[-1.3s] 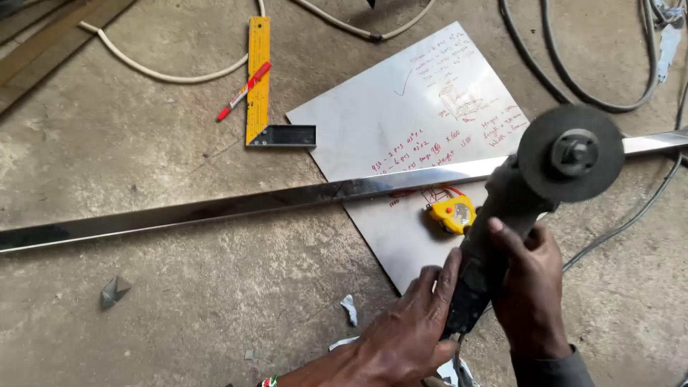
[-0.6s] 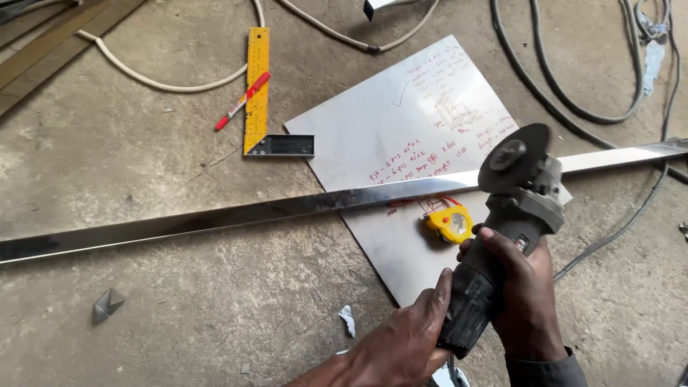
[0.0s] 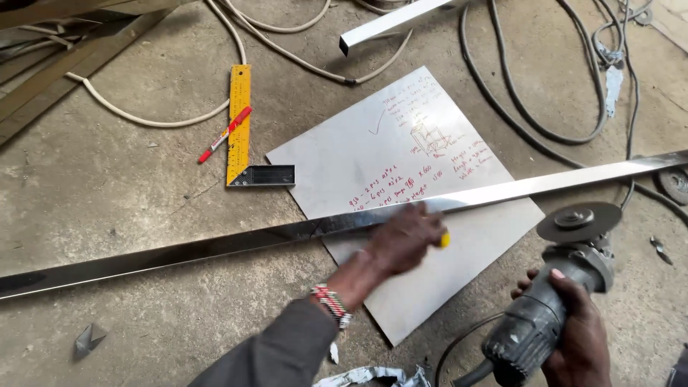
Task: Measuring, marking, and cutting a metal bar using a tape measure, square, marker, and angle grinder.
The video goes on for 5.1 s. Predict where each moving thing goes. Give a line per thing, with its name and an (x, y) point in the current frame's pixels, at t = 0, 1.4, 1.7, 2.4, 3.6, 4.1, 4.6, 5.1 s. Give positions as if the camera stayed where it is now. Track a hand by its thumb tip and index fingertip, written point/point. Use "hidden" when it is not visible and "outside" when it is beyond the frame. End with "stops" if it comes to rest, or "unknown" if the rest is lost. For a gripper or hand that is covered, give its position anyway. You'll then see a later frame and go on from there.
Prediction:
angle grinder: (550, 296) (614, 326) (626, 327) (481, 247) (469, 211) (468, 201) (466, 194) (463, 183)
long shiny metal bar: (349, 221) hidden hidden (414, 159) (420, 165) stops
yellow tape measure: (441, 238) (421, 290) stops
right hand: (552, 275)/(532, 272) (617, 305)/(597, 298) (630, 312)/(609, 299) (465, 250)/(499, 191) (455, 213)/(489, 170) (454, 204)/(484, 167) (451, 199)/(481, 159) (449, 190)/(476, 150)

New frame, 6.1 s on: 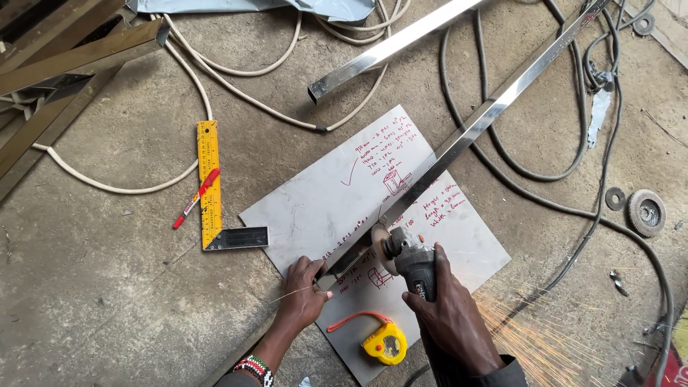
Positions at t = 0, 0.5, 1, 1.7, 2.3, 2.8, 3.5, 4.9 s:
angle grinder: (419, 282) (417, 280) (412, 275) (411, 277) (451, 305) (482, 323) (495, 328) (489, 291)
long shiny metal bar: (400, 207) (400, 207) (403, 203) (399, 205) (402, 207) (440, 226) (441, 241) (454, 217)
left hand: (330, 294)/(326, 276) (330, 293)/(325, 270) (330, 292)/(323, 262) (330, 293)/(326, 272) (329, 297)/(331, 263) (381, 322)/(374, 290) (384, 312)/(388, 287) (396, 316)/(385, 284)
right hand: (407, 294)/(435, 242) (405, 294)/(436, 240) (400, 292)/(431, 237) (397, 292)/(430, 238) (434, 305)/(459, 264) (473, 314)/(479, 281) (488, 321)/(501, 284) (483, 288)/(491, 256)

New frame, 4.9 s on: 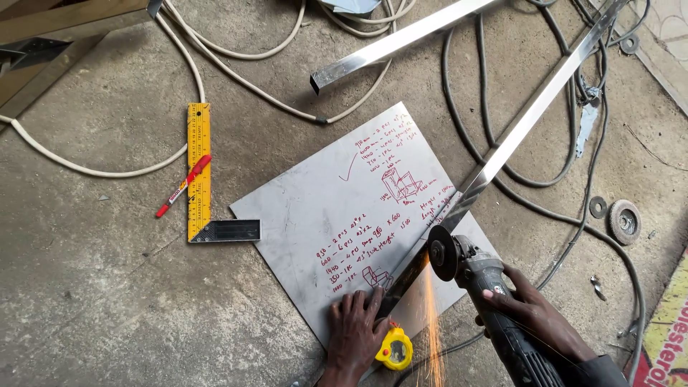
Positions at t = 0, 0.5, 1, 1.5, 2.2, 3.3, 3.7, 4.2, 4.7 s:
angle grinder: (489, 296) (490, 304) (489, 298) (484, 297) (482, 285) (514, 337) (430, 291) (392, 284) (382, 274)
long shiny metal bar: (449, 220) (445, 227) (450, 219) (449, 222) (453, 212) (407, 204) (359, 232) (338, 248) (332, 253)
left hand: (388, 319)/(378, 286) (388, 320)/(378, 287) (388, 319)/(377, 287) (388, 319)/(378, 288) (389, 319)/(377, 288) (298, 315)/(302, 289) (270, 329)/(260, 307) (269, 328)/(262, 298) (268, 326)/(262, 297)
right hand: (484, 292)/(490, 260) (490, 300)/(493, 266) (491, 295)/(492, 262) (491, 299)/(490, 268) (486, 286)/(482, 256) (518, 356)/(505, 308) (426, 314)/(416, 279) (386, 305)/(388, 287) (376, 297)/(378, 281)

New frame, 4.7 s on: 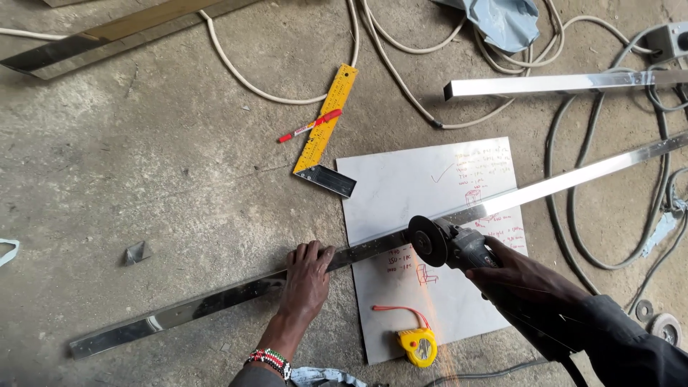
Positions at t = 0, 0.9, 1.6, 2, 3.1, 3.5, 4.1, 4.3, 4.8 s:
angle grinder: (478, 260) (472, 260) (468, 251) (468, 259) (465, 250) (440, 237) (438, 235) (424, 236) (416, 223)
long shiny metal bar: (406, 236) (403, 239) (398, 238) (397, 238) (389, 228) (375, 231) (373, 231) (368, 231) (363, 233)
left hand: (325, 274)/(331, 247) (323, 275)/(330, 247) (321, 275)/(330, 247) (322, 275)/(327, 247) (287, 261)/(299, 243) (293, 260)/(299, 245) (292, 260)/(298, 246) (298, 263)/(298, 244) (298, 265)/(297, 247)
right hand: (470, 276)/(468, 267) (465, 280)/(460, 260) (449, 303)/(445, 285) (423, 330)/(420, 305) (468, 272)/(456, 242) (448, 257)/(437, 226) (444, 256)/(434, 217) (424, 248)/(415, 237) (421, 245)/(412, 209)

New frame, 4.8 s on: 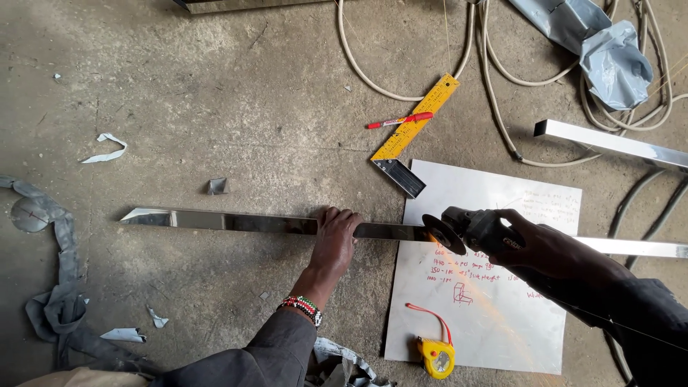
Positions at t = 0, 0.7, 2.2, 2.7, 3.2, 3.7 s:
angle grinder: (491, 236) (501, 251) (502, 257) (537, 339) (529, 352) (516, 344)
long shiny metal bar: (417, 233) (422, 235) (421, 236) (465, 236) (470, 239) (591, 260)
right hand: (492, 258)/(489, 223) (496, 263)/(498, 253) (515, 285)/(499, 256) (557, 355)/(515, 334) outside/(487, 378) outside/(512, 382)

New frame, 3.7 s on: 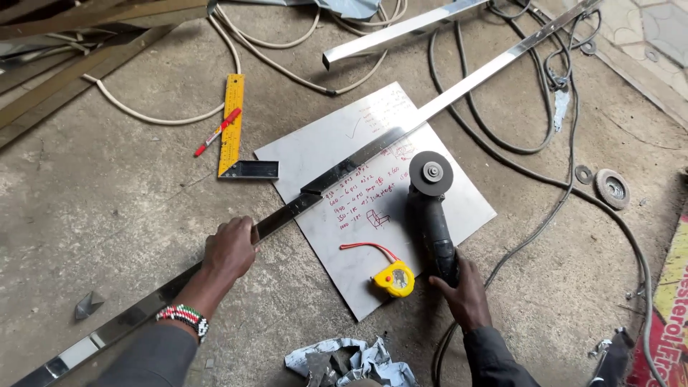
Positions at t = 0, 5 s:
angle grinder: (434, 217) (423, 199)
long shiny metal bar: (419, 116) (355, 120)
left hand: (251, 242)/(253, 226) (131, 232)/(150, 219)
right hand: (433, 278)/(456, 247) (213, 340)/(202, 332)

